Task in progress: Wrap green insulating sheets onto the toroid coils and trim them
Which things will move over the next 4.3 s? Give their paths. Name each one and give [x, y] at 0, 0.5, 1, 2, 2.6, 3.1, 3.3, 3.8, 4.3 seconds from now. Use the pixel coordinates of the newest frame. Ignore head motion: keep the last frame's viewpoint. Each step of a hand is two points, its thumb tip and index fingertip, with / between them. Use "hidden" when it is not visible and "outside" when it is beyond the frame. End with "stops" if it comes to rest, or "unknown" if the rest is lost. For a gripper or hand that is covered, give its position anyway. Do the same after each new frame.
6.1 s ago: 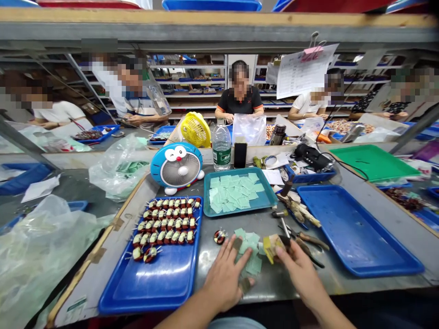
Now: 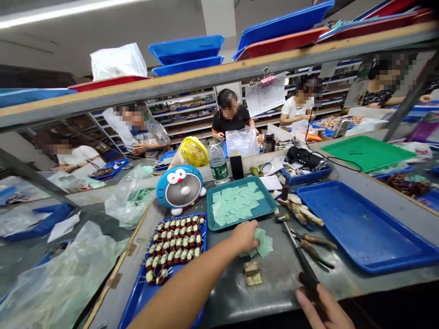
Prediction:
small pile of green insulating sheets: [261, 242] [266, 246] [254, 250] stops
copper-wound toroid coil: hidden [226, 253] [226, 253] [210, 226] [205, 226] [199, 228] stops
left hand: [263, 241]/[260, 232] [267, 253]/[258, 228] [193, 299]/[195, 288] [200, 228]/[195, 224] [202, 213]/[199, 210] [196, 228]/[191, 225] [194, 227]/[191, 225] [200, 232]/[198, 228] [196, 229]/[195, 226]

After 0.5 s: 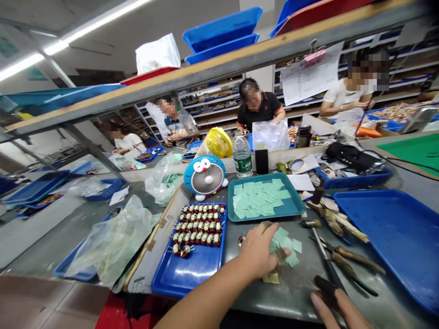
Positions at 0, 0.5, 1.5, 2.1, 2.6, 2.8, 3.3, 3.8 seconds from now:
small pile of green insulating sheets: [285, 245] [272, 246] stops
copper-wound toroid coil: [242, 241] [242, 241] [228, 215] [224, 214] [218, 214] stops
left hand: [286, 254]/[278, 226] [209, 276]/[211, 267] [219, 214]/[214, 210] [222, 201]/[219, 199] [215, 214]/[211, 211] [213, 213]/[211, 211] [218, 219]/[217, 215] [215, 215]/[214, 213]

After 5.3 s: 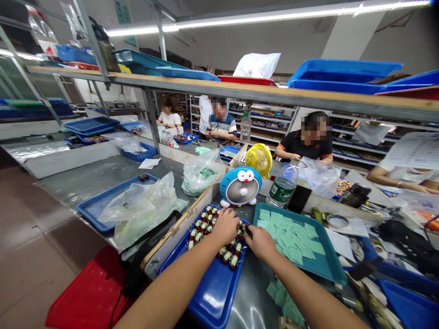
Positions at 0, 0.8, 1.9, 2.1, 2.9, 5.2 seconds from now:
copper-wound toroid coil: hidden hidden [204, 257] [204, 259] [266, 308] [275, 294]
left hand: [240, 227]/[238, 225] [202, 263]/[204, 249] [206, 261]/[205, 248] [205, 260]/[205, 247] [278, 326]/[264, 300] [289, 315]/[281, 291]
right hand: [245, 235]/[248, 235] outside/[287, 320] outside outside outside/[326, 322] unknown

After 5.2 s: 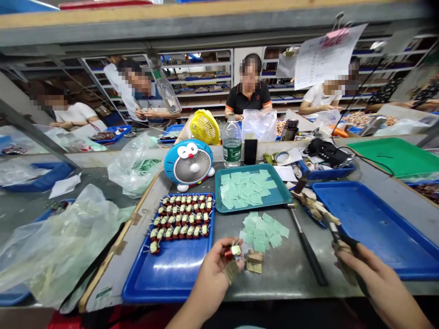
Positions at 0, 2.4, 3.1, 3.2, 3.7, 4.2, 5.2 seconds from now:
copper-wound toroid coil: [233, 251] [230, 258] [234, 259] [236, 259] [241, 263] [232, 262] [229, 255]
pliers with worn handles: hidden [282, 269] [278, 271] [280, 273] [283, 276] [272, 274] [273, 279]
left hand: [245, 263]/[239, 245] [237, 267]/[235, 252] [241, 268]/[238, 253] [244, 269]/[240, 253] [250, 277]/[242, 255] [239, 272]/[234, 256] [234, 261]/[231, 247]

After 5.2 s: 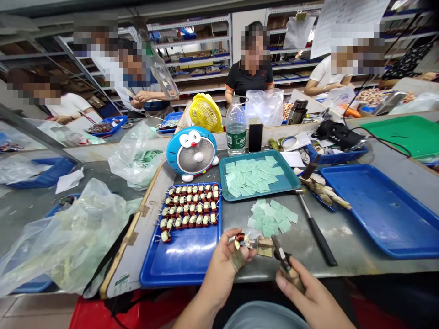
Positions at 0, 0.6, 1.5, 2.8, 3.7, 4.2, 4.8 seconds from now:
copper-wound toroid coil: [241, 241] [244, 243] [248, 267] [251, 273] [251, 277] [252, 279] [247, 261]
pliers with worn handles: [284, 261] [286, 261] [274, 278] [279, 279] [281, 276] [279, 275] [277, 273]
left hand: [247, 248]/[241, 233] [259, 254]/[246, 234] [259, 278]/[252, 258] [266, 290]/[260, 277] [263, 299]/[261, 277] [264, 291]/[264, 278] [258, 274]/[252, 254]
right hand: [280, 279]/[279, 257] [282, 281]/[283, 260] [279, 298]/[275, 284] [283, 294]/[287, 299] [290, 289]/[287, 289] [297, 282]/[287, 281] [284, 295]/[281, 292]

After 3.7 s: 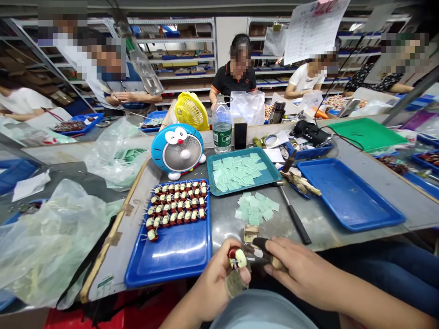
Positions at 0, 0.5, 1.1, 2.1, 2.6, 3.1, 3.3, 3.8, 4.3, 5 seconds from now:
copper-wound toroid coil: [237, 258] [238, 259] [234, 245] [244, 260] [247, 257] [245, 262] [248, 261] [250, 264] [250, 271] [259, 270]
pliers with worn handles: [264, 256] [263, 256] [260, 255] [269, 261] [273, 259] [276, 257] [277, 257] [277, 261] [282, 257] [282, 256]
left hand: [247, 272]/[246, 258] [248, 266]/[249, 258] [243, 255]/[238, 240] [254, 270]/[250, 255] [257, 270]/[255, 255] [245, 269]/[257, 268] [253, 271]/[260, 264] [261, 279]/[261, 262] [248, 277]/[263, 278] [260, 277]/[269, 276]
right hand: [271, 266]/[269, 266] [277, 260]/[269, 260] [267, 272]/[264, 270] [274, 275]/[278, 279] [284, 268]/[276, 264] [284, 262]/[287, 265] [285, 264]/[290, 268] [284, 266]/[287, 269] [288, 260]/[278, 252] [292, 260]/[279, 249]

